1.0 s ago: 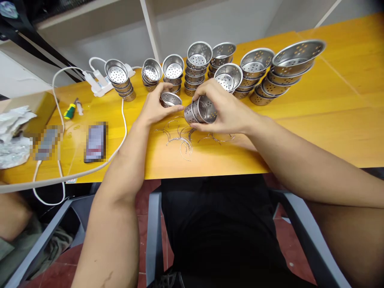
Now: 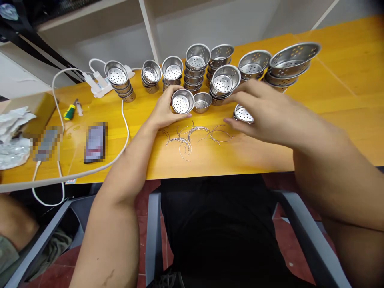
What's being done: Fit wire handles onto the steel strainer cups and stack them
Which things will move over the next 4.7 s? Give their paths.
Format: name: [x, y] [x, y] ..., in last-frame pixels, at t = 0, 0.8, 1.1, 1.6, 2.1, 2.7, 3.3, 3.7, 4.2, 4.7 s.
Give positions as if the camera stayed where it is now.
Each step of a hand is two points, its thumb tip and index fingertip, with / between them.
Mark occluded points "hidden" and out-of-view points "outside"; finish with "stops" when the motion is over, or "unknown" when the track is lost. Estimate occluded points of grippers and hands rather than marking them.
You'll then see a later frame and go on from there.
perforated steel strainer cup: [182, 102] [178, 100] [173, 96] [169, 90] [166, 96] [169, 101] [168, 101] [166, 101] [166, 91] [186, 100]
thin curved wire handle: hidden [189, 132] [185, 121] [195, 86] [187, 111] [203, 96] [187, 103] [185, 109] [190, 104] [198, 94]
left hand: [191, 120]/[184, 91] [190, 116]/[182, 89] [187, 108]/[175, 84] [183, 102]/[173, 82] [163, 97]/[178, 95] [165, 101]/[180, 100] [164, 101]/[179, 101] [161, 100]/[178, 100] [175, 98]/[175, 90] [197, 119]/[186, 93]
right hand: [222, 124]/[215, 109] [192, 127]/[191, 130] [191, 119]/[188, 122] [198, 95]/[199, 95] [185, 111]/[193, 110] [193, 100]/[194, 90] [183, 113]/[186, 101] [180, 114]/[189, 105] [185, 105]/[191, 105] [190, 96]/[196, 95]

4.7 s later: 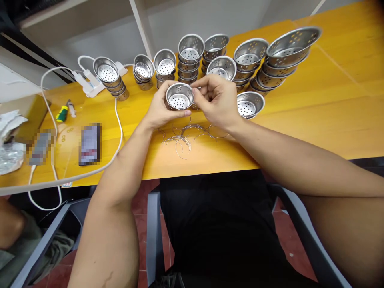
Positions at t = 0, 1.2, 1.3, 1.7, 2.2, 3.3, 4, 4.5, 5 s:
perforated steel strainer cup: [179, 97] [182, 99] [182, 98] [178, 97] [180, 98] [177, 95] [176, 94] [179, 95] [174, 85]
thin curved wire handle: [191, 90] [191, 90] [191, 90] [186, 96] [188, 99] [185, 98] [184, 97] [182, 98] hidden
left hand: [192, 116]/[179, 88] [191, 122]/[183, 86] [192, 121]/[183, 87] [187, 119]/[183, 88] [191, 117]/[185, 90] [186, 110]/[177, 83] [186, 110]/[176, 81] [188, 113]/[178, 81] [181, 102]/[170, 74]
right hand: [183, 92]/[190, 91] [185, 91]/[188, 90] [185, 90]/[186, 90] [183, 104]/[188, 97] [181, 111]/[191, 101] [178, 114]/[180, 103] [181, 113]/[177, 102] [178, 117]/[176, 101] [188, 115]/[184, 100]

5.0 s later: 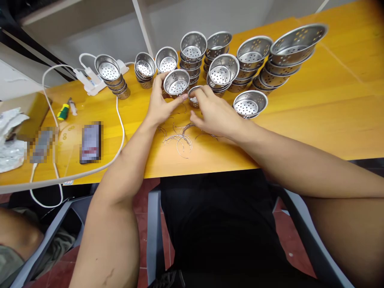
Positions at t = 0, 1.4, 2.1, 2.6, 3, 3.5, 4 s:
perforated steel strainer cup: [176, 83] [192, 90] [192, 91] [192, 90] stops
stack of steel strainer cups: [222, 74] [222, 74] [213, 78] [213, 79] [213, 79] [216, 78] [216, 75]
left hand: [183, 101]/[172, 72] [197, 108]/[187, 80] [196, 108]/[187, 82] [196, 107]/[187, 82] [193, 102]/[185, 83] stops
right hand: [190, 114]/[186, 99] [209, 97]/[210, 47] [213, 94]/[219, 65] unknown

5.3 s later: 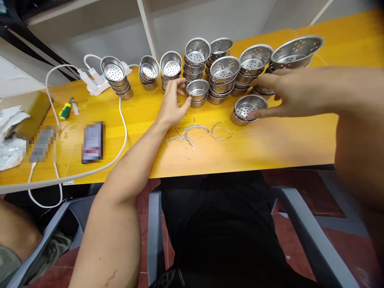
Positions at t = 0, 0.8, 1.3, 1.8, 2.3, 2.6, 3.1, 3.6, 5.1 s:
perforated steel strainer cup: [250, 106] [202, 96] [175, 83] [181, 85] [177, 84] [180, 88] [181, 87] [186, 93] [189, 95]
thin curved wire handle: hidden hidden [189, 129] [187, 125] [190, 111] [201, 85] [201, 84] [200, 88] [197, 94]
left hand: [192, 99]/[186, 82] [204, 120]/[200, 83] [186, 93]/[167, 66] [191, 97]/[176, 68] [190, 99]/[171, 66] [190, 102]/[174, 69] [189, 105]/[177, 74] [196, 109]/[184, 82] [198, 110]/[191, 83]

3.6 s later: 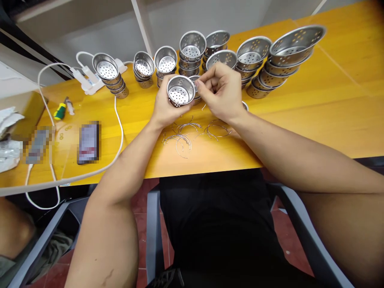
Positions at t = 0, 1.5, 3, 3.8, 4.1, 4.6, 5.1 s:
perforated steel strainer cup: [181, 90] [184, 92] [182, 89] [176, 75] [181, 76] [182, 78] [187, 82]
left hand: [192, 107]/[179, 79] [194, 108]/[186, 80] [188, 105]/[180, 73] [181, 93]/[166, 66] [183, 93]/[175, 68] [183, 94]/[176, 72] [187, 95]/[182, 70]
right hand: [185, 85]/[200, 87] [180, 98]/[195, 93] [185, 102]/[184, 98] [189, 107]/[183, 92] [186, 112]/[181, 101] [188, 105]/[187, 94] [187, 103]/[185, 86]

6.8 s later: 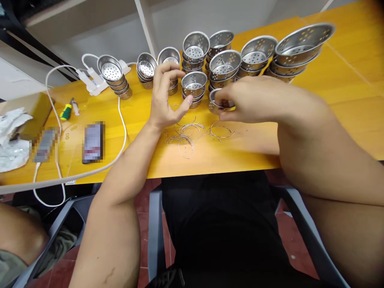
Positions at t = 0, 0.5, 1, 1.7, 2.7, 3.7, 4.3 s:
perforated steel strainer cup: [220, 101] [181, 94] [174, 90] [167, 85] [176, 85] [185, 89] [186, 93]
thin curved wire handle: hidden hidden [186, 130] [183, 118] [199, 83] [198, 83] [198, 86]
left hand: [188, 105]/[183, 78] [190, 115]/[181, 76] unknown
right hand: [219, 112]/[224, 113] [196, 109]/[188, 107] [188, 131]/[185, 132] [189, 119]/[184, 122] [194, 82]/[196, 82] [195, 82]/[197, 86] [189, 92]/[202, 89]

